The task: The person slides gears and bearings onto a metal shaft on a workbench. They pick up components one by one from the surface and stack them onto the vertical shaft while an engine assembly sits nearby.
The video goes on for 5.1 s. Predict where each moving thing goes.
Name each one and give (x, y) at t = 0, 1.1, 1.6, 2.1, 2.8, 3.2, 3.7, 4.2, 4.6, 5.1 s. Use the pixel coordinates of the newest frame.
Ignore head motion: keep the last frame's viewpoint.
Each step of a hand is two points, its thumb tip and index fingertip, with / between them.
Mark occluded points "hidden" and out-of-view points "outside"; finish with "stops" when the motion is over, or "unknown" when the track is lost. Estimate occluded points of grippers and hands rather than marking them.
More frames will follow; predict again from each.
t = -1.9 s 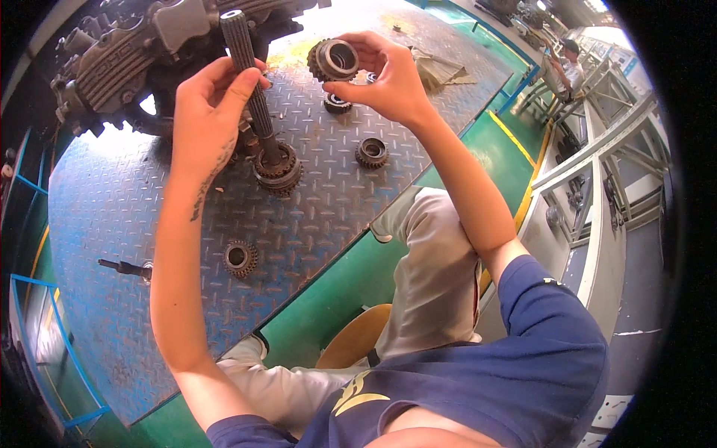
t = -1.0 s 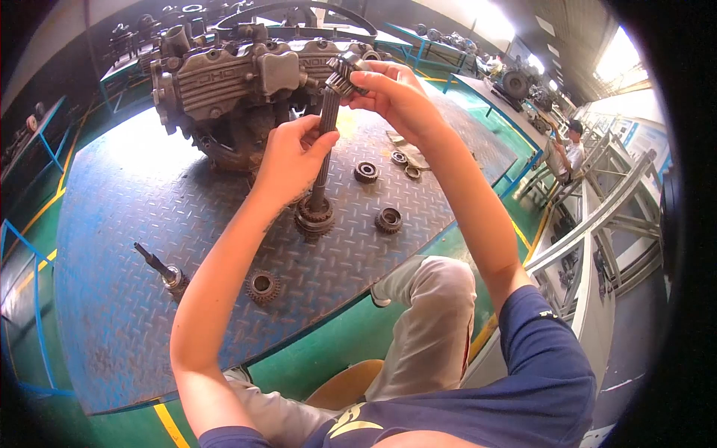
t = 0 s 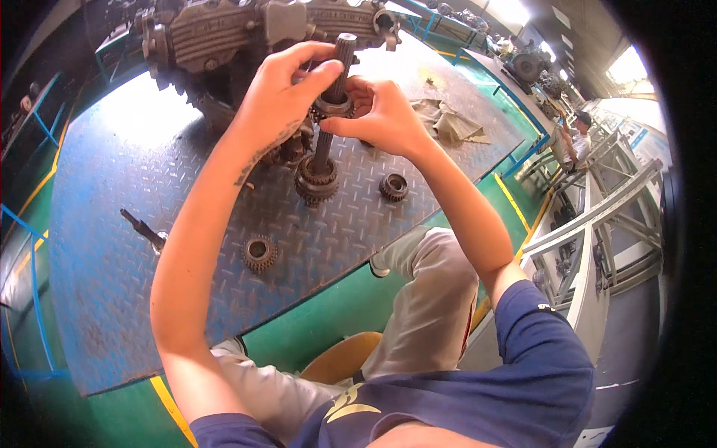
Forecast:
long splined shaft with gear stack: (325, 137) (325, 139) (325, 139) (323, 133) (322, 123) (319, 121) (298, 125) (286, 132) (292, 132) (298, 126)
helical gear with collar: (333, 108) (327, 157) (331, 163) (319, 162) (313, 165) (313, 169) (316, 162) (302, 161) (306, 164) (312, 164)
left hand: (336, 67)/(337, 53) (356, 66)/(343, 51) (360, 65)/(342, 51) (344, 71)/(326, 57) (336, 95)/(324, 68) (325, 101)/(315, 83) (286, 83)/(283, 83) (262, 75)/(260, 69) (275, 81)/(271, 74) (290, 83)/(280, 73)
right hand: (328, 126)/(333, 102) (337, 179)/(328, 143) (330, 181)/(329, 140) (319, 180)/(328, 147) (312, 183)/(314, 146) (312, 188)/(313, 151) (311, 211)/(306, 136) (387, 132)/(394, 121) (426, 142)/(432, 134) (410, 131)/(411, 114)

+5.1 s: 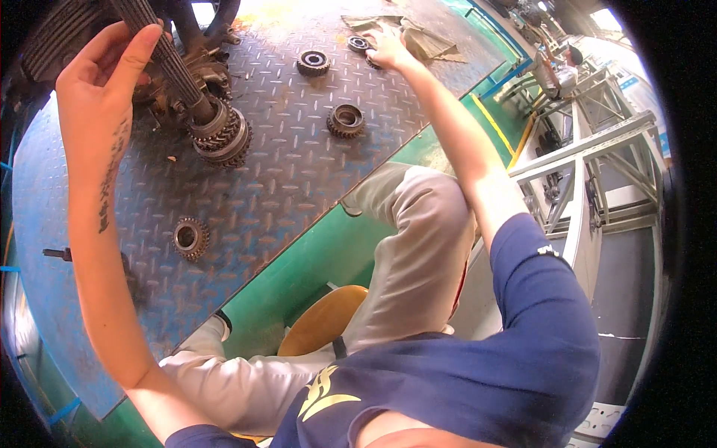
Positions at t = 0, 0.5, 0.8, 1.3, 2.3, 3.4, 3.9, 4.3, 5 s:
long splined shaft with gear stack: (183, 81) (183, 86) (191, 87) (206, 79) (199, 83) (183, 87) (183, 92) stops
helical gear with collar: (213, 123) (211, 126) (209, 127) (211, 129) (208, 133) (195, 149) (194, 151) (189, 152) (195, 148)
small ball bearing: (358, 44) (358, 42) (358, 36) hidden hidden (202, 104) (203, 115) (208, 111) (171, 140)
left hand: (152, 34)/(149, 25) (141, 39)/(145, 30) (163, 35)/(163, 23) (208, 24)/(195, 13) (198, 13)/(178, 7) outside outside outside outside
right hand: (367, 52)/(366, 34) (362, 51)/(356, 38) (362, 48)/(356, 30) outside outside (230, 107)/(229, 70) (219, 127)/(215, 87) (237, 121)/(216, 79) (370, 56)/(354, 48)

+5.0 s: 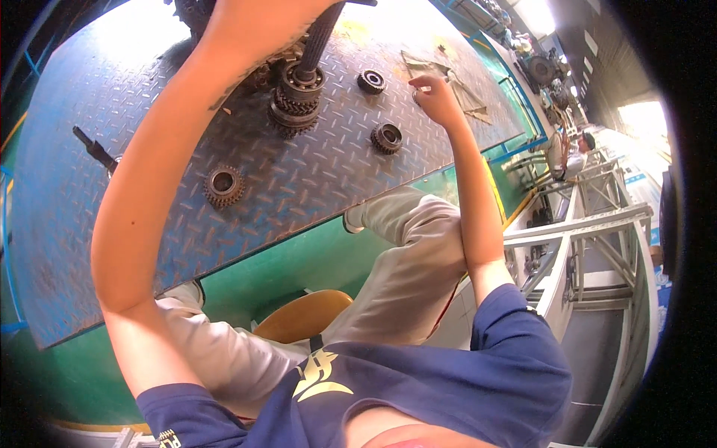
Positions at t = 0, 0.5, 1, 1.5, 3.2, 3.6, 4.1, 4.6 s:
long splined shaft with gear stack: (311, 54) (306, 43) (316, 41) (302, 32) (305, 46) (299, 37) (299, 37) (305, 35)
helical gear with collar: (297, 99) (306, 91) (334, 89) hidden (305, 91) (300, 88) (300, 93) (303, 93)
small ball bearing: (303, 78) (306, 74) (331, 76) hidden (303, 73) (295, 70) (297, 76) (299, 78)
short shaft with gear and bearing: (103, 156) (103, 156) (103, 156) (103, 156) (103, 167) (100, 165) (106, 170) (109, 169)
left hand: outside outside outside outside (111, 169)/(107, 157) (118, 182)/(102, 155) (129, 192)/(110, 162) (129, 188)/(113, 178)
right hand: (420, 93)/(409, 82) (443, 82)/(437, 74) (300, 94)/(315, 39) (289, 67)/(296, 46) (295, 47)/(296, 36) (289, 48)/(294, 38) (293, 52)/(296, 43) (296, 52)/(301, 41)

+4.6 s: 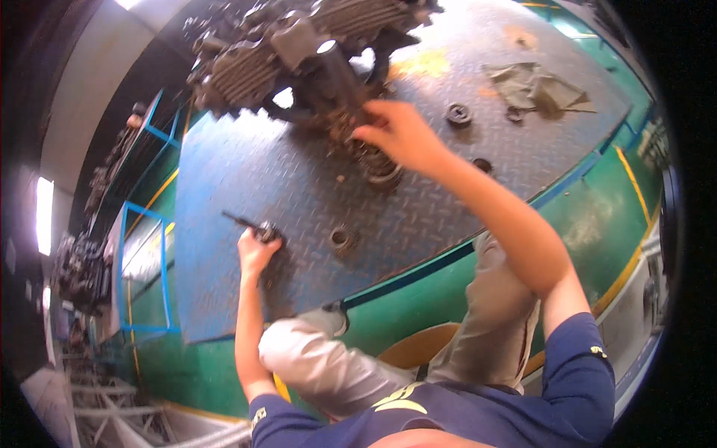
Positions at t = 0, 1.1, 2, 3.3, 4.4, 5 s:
long splined shaft with gear stack: (358, 114) (359, 120) (363, 119) (408, 120) (449, 172) (439, 171)
helical gear with collar: (376, 162) (377, 159) (377, 159) (398, 151) (426, 175) (428, 167)
small ball bearing: (369, 151) (370, 147) (371, 147) (402, 139) (439, 173) (443, 171)
short shaft with gear and bearing: (258, 228) (268, 236) (276, 238) stops
left hand: (277, 240)/(264, 233) (292, 251)/(283, 231) (297, 258)/(280, 231) (401, 181)/(393, 168) (394, 185)/(389, 176) (373, 162)/(383, 145)
right hand: (356, 133)/(360, 118) (354, 132)/(358, 116) (357, 131)/(360, 118) (395, 102)/(405, 98) (510, 172)/(505, 162) (473, 200)/(480, 195)

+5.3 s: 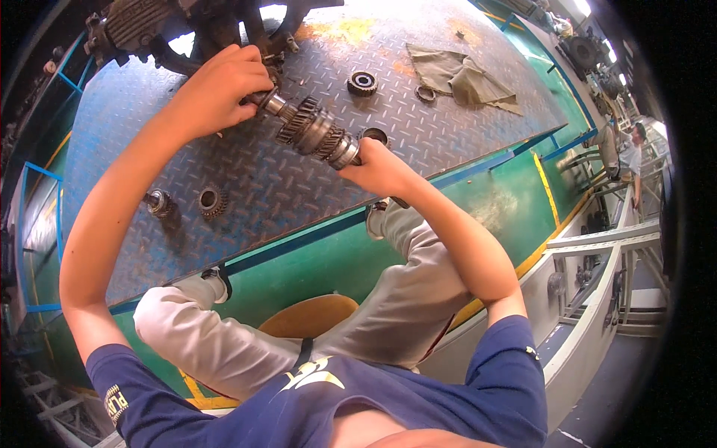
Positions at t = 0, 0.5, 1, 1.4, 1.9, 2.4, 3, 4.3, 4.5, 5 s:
long splined shaft with gear stack: (330, 143) (316, 125) (283, 115) (271, 107) (272, 95) (276, 87) (283, 94) (290, 96) (288, 96) (304, 93)
helical gear with collar: (329, 142) (320, 130) (288, 127) (276, 116) (278, 110) (286, 111) (289, 116) (293, 114) (291, 114) (304, 109)
small ball bearing: (344, 152) (331, 142) (293, 136) (280, 124) (282, 120) (289, 118) (291, 123) (295, 122) (294, 122) (304, 119)
needle roller bearing sleeve: hidden hidden hidden hidden (249, 5) (254, 13) (264, 9) (270, 38) (266, 39) (304, 31)
left hand: (247, 106)/(264, 87) (241, 62)/(268, 46) (230, 47)/(246, 39) (226, 43)/(242, 37) (232, 38)/outside (287, 92)/(268, 40) (292, 93)/(264, 34) (260, 46)/(263, 27) (259, 42)/(262, 22) (176, 114)/(163, 72)
right hand: (340, 173)/(357, 171) (313, 154)/(323, 155) (267, 140)/(269, 134) (251, 131)/(256, 129) (255, 124)/(254, 114) (262, 121)/(271, 122) (264, 124)/(275, 123) (261, 121)/(272, 119) (261, 122)/(270, 119) (266, 123)/(286, 106)

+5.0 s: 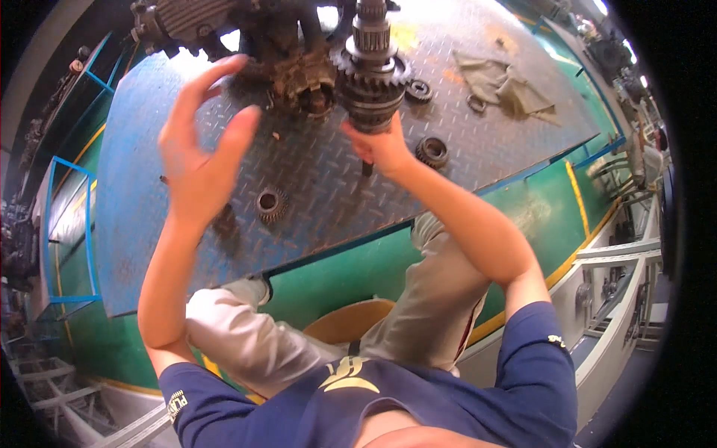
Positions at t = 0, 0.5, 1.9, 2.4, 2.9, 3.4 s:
long splined shaft with gear stack: (371, 99) (369, 100) (334, 92) (334, 90) (341, 86) (342, 87)
helical gear with collar: (371, 115) (370, 110) (344, 109) (345, 108) (350, 104) (351, 105)
small ball bearing: (371, 125) (370, 120) (350, 118) (351, 117) stops
helical gear with toothed crown: (270, 204) (270, 204) (201, 85) outside (358, 10) (363, 8)
needle roller bearing sleeve: (371, 36) hidden (308, 31) (312, 35) hidden hidden
left hand: (253, 111)/(237, 65) (268, 227)/(258, 184) (158, 87)/(191, 61) outside (344, 4)/outside (361, 30)/(363, 0)
right hand: (334, 127)/(351, 111) (336, 119)/(348, 125) (321, 122)/(323, 114) (322, 122)/(323, 118) (326, 115)/(332, 118) (327, 116)/(329, 116)

